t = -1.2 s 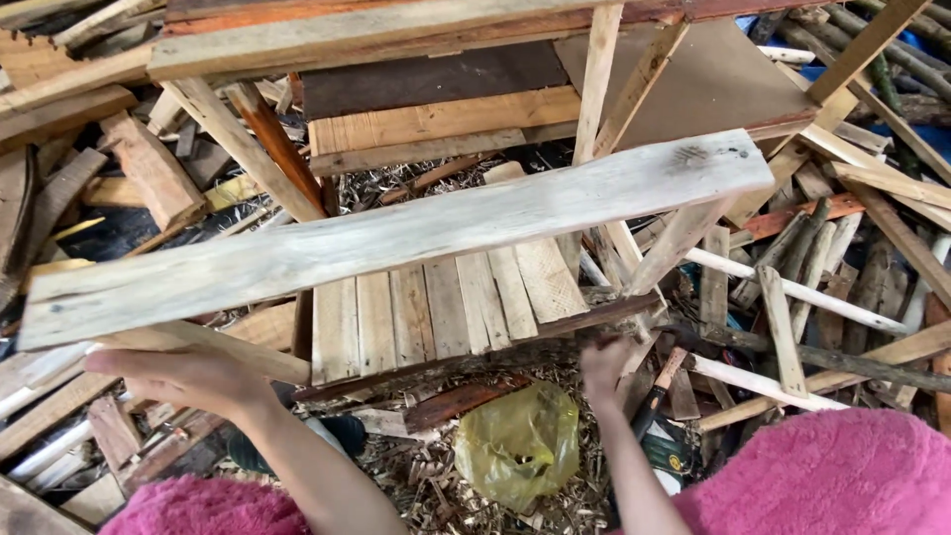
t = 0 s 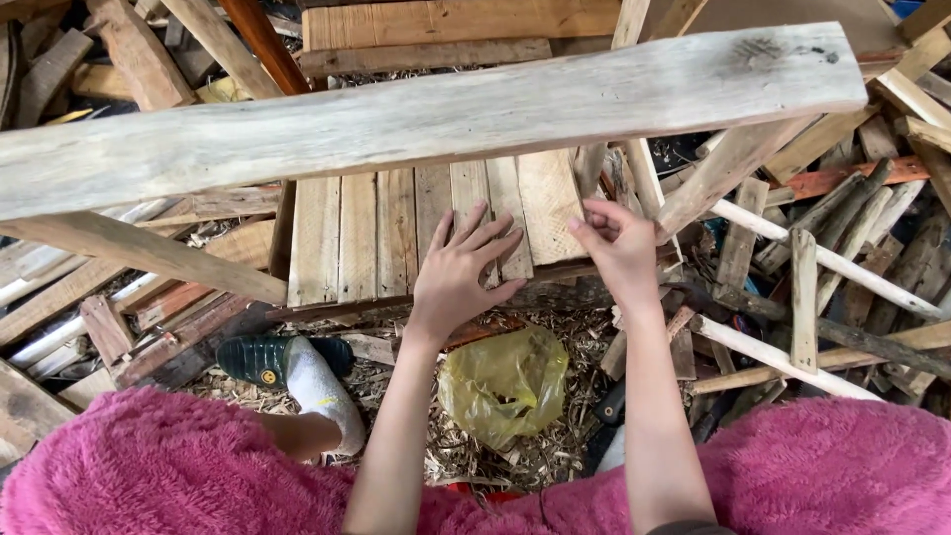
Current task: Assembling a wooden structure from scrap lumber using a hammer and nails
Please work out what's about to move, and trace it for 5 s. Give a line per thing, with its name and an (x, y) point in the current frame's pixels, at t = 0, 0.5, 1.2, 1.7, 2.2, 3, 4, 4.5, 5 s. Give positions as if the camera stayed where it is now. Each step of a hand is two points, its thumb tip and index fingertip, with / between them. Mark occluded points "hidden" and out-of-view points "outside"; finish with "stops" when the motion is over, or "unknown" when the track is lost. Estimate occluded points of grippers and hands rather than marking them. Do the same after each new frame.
short wide pale wooden plank: (547, 181) (549, 195) (567, 191) (558, 197) (557, 189) (579, 163) (543, 188) (550, 188) (565, 179)
left hand: (524, 287)/(522, 233) (529, 288)/(524, 233) (530, 287)/(525, 238) (528, 288)/(526, 238) (527, 287)/(525, 240) (530, 280)/(527, 232) (524, 279)/(522, 232) (533, 279)/(527, 232) (549, 201)/(559, 192)
right hand: (567, 220)/(577, 204) (574, 236)/(578, 219) (612, 238)/(603, 218) (569, 273)/(580, 223) (558, 287)/(583, 226) (618, 238)/(646, 195) (615, 267)/(600, 244) (592, 263)/(589, 260) (607, 258)/(601, 254)

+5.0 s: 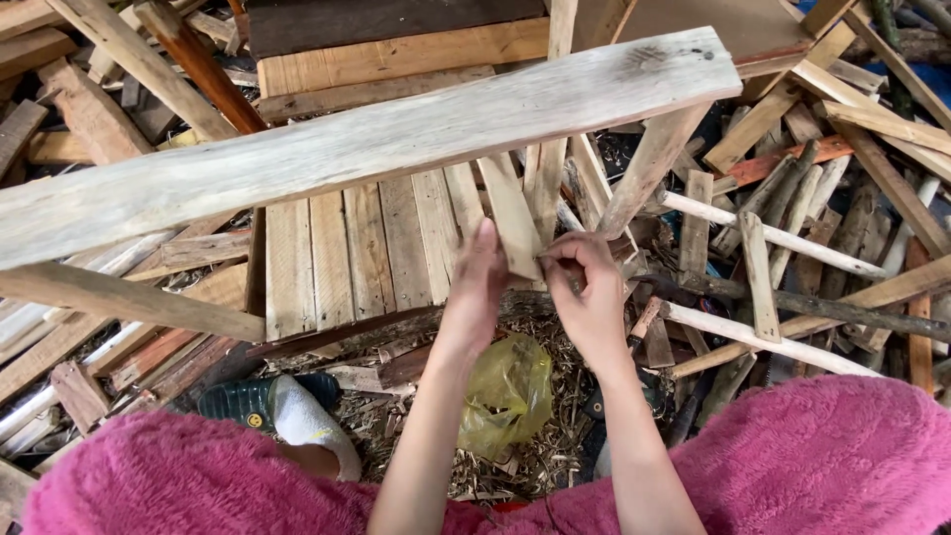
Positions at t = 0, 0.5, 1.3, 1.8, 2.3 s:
short wide pale wooden plank: (505, 196) (440, 186) (386, 246) (387, 247) (442, 226)
left hand: (485, 214)/(497, 208) (485, 215)/(509, 206) (437, 263)/(480, 210) (431, 256)/(470, 216) (469, 274)/(537, 241)
right hand: (548, 262)/(543, 258) (508, 353)/(548, 299) (508, 354)/(529, 329) (512, 339)/(546, 327) (613, 340)/(631, 331)

